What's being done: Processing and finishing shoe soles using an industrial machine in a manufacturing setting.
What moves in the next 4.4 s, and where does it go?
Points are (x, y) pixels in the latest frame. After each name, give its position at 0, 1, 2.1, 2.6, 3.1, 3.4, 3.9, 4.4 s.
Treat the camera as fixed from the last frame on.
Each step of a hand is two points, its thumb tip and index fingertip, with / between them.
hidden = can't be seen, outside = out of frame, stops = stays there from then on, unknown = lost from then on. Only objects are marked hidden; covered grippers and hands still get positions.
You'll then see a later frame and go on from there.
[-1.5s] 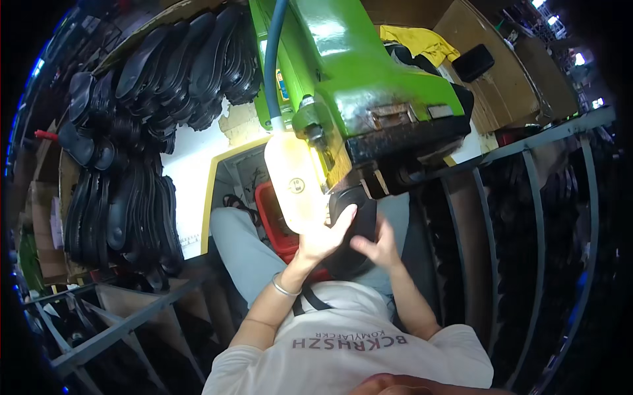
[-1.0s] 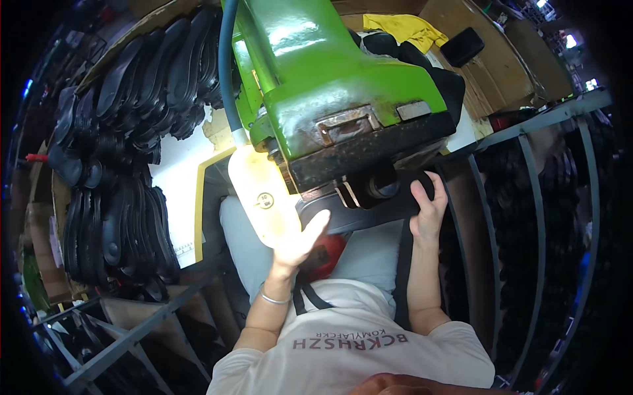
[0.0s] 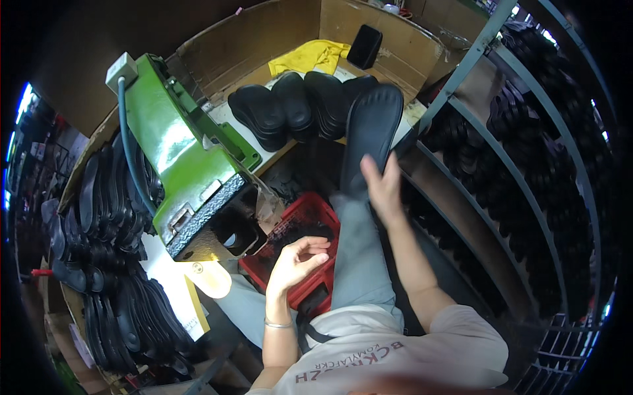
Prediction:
black shoe sole: (372, 136) (358, 97) stops
black shoe sole: (90, 193) (92, 188) (311, 266) (315, 242) (263, 268) (290, 240) (266, 282) (276, 270)
left hand: (324, 255)/(325, 240) (119, 181)/(108, 185) (302, 241)/(294, 240) (283, 252)/(275, 248) (243, 291)/(232, 280) (286, 258)/(259, 243) (242, 305)/(236, 298) (278, 269)/(269, 259)
right hand: (365, 159)/(372, 146) (354, 161)/(361, 150) (332, 301)/(324, 279) (365, 200)/(364, 183) (311, 224)/(307, 201) (344, 166)/(340, 147) (288, 237)/(289, 218) (286, 232)/(291, 217)

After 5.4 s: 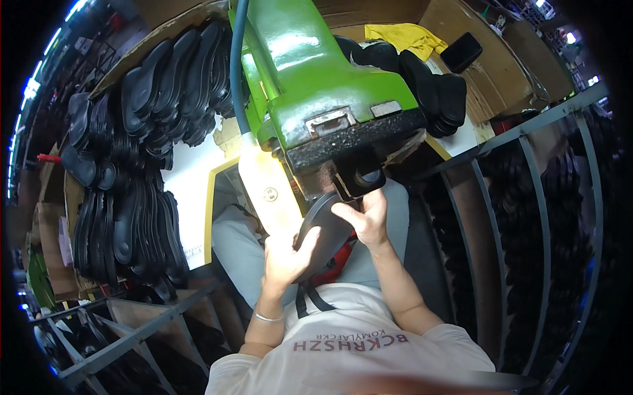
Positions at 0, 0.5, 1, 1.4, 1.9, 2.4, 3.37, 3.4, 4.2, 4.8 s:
black shoe sole: (321, 235) (316, 236) (320, 237) (348, 235) (360, 212) (310, 231) (354, 227) (356, 225) (426, 61) (364, 51)
left hand: (315, 229)/(310, 226) (303, 232)/(295, 228) (311, 224)/(304, 219) (334, 207)/(327, 218) (316, 221)/(304, 208) (274, 256)/(263, 251) (351, 204)/(347, 198) (352, 202)/(348, 197) (117, 246)/(106, 245) (157, 90)/(132, 93)
right hand: (334, 207)/(348, 170) (324, 211)/(333, 201) (326, 205)/(333, 193) (343, 280)/(340, 261) (416, 206)/(413, 196) (341, 208)/(351, 184) (388, 252)/(375, 250) (387, 255)/(374, 252) (378, 85)/(366, 84) (348, 167)/(345, 166)

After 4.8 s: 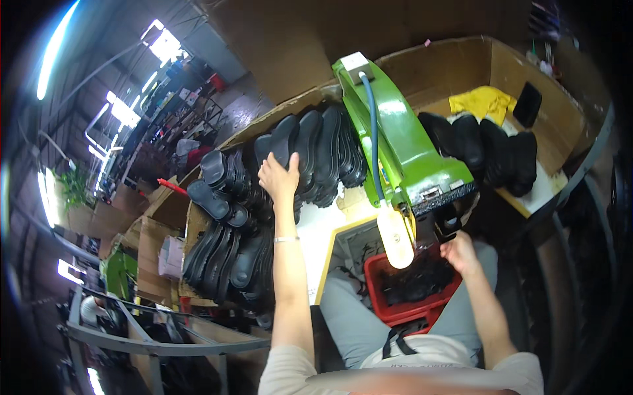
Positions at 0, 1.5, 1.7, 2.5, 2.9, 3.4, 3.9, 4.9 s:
black shoe sole: (283, 141) (459, 268) (431, 268) (431, 288) (463, 264) (395, 276) (437, 279) hidden
black shoe sole: (308, 141) (308, 141) (308, 141) (308, 141) (308, 141) (308, 141) (308, 141) (300, 163)
left hand: (294, 157)/(271, 156) (423, 268)/(416, 262) (397, 274)/(391, 262) (425, 274)/(420, 263) (427, 266)/(421, 259) (363, 279)/(359, 273) (433, 311)/(421, 310) (296, 194)/(287, 182)
right hand: (448, 231)/(446, 230) (497, 262)/(500, 246) (475, 253)/(479, 237) (435, 321)/(438, 307) (501, 244)/(504, 232) (435, 257)/(436, 238) (431, 269)/(441, 244) (461, 221)/(465, 205)

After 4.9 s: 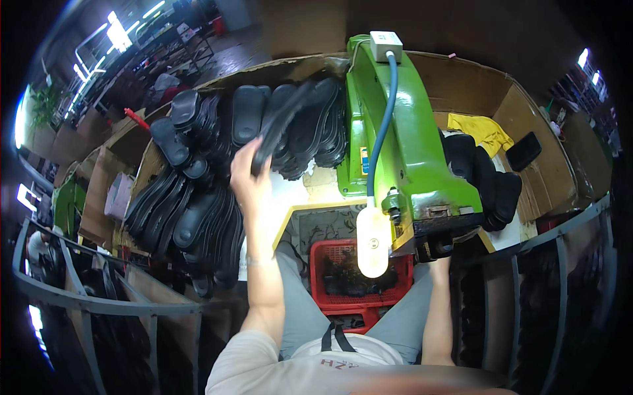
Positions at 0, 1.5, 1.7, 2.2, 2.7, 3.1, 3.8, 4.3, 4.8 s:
black shoe sole: (280, 123) (397, 277) (377, 279) (379, 288) (389, 295) (380, 294) (389, 297) (401, 291) (387, 305)
left hand: (265, 157)/(259, 141) (360, 272)/(357, 259) (331, 280)/(329, 270) (385, 274)/(382, 263) (389, 268)/(384, 266) (378, 274)/(376, 266) (380, 274)/(378, 268) (396, 272)/(391, 259) (384, 275)/(383, 264)
right hand: (426, 233)/(435, 219) (442, 273)/(452, 257) (417, 275)/(426, 256) (406, 264)/(414, 256) (397, 285)/(406, 273) (362, 329)/(362, 318) (392, 332)/(396, 316) (396, 322)/(396, 314) (378, 344)/(374, 334)

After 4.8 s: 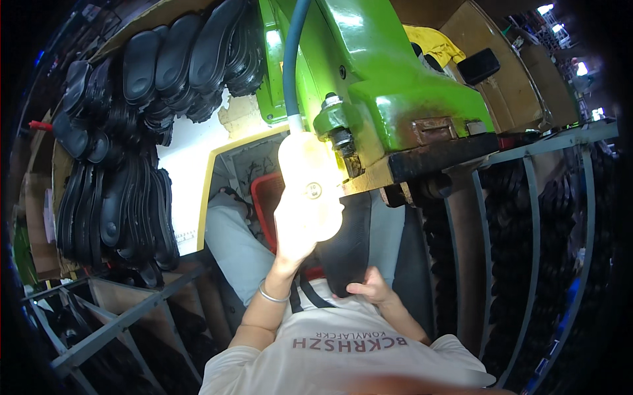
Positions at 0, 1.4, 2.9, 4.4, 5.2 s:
black shoe sole: (346, 245) (344, 229) (417, 54) stops
black shoe sole: (215, 44) (215, 44) hidden (360, 211) (346, 238)
left hand: (334, 213)/(329, 200) (330, 261)/(323, 258) (184, 216)/(186, 198) (313, 216)/(304, 198) (330, 210)/(322, 200)
right hand: (347, 288)/(340, 277) (330, 205)/(347, 168) (320, 202)/(307, 205) (408, 200)/(413, 177) (347, 270)/(345, 253)

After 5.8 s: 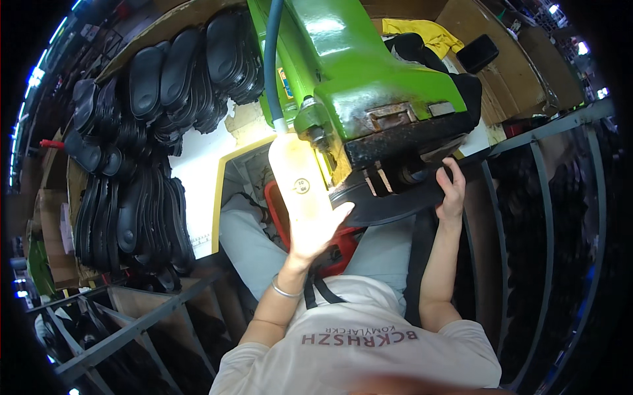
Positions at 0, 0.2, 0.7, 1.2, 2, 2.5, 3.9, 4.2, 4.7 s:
black shoe sole: (391, 202) (395, 206) (339, 213) (340, 230) (473, 92) stops
black shoe sole: (224, 47) (224, 47) (224, 47) (224, 47) (227, 36) (235, 179) (349, 211) (321, 235) (365, 234)
left hand: (341, 206)/(335, 199) (348, 195)/(343, 193) (280, 211)/(274, 196) (329, 265)/(317, 264) (243, 52)/(219, 51) (243, 223)/(223, 212) (304, 218)/(296, 199) (288, 264)/(283, 253) (341, 205)/(338, 204)
right hand: (437, 170)/(438, 163) (439, 189)/(438, 180) (390, 178)/(389, 164) (337, 197)/(341, 180) (464, 112)/(477, 117) (355, 192)/(333, 198) (402, 170)/(403, 148) (347, 199)/(348, 180) (369, 272)/(365, 251)

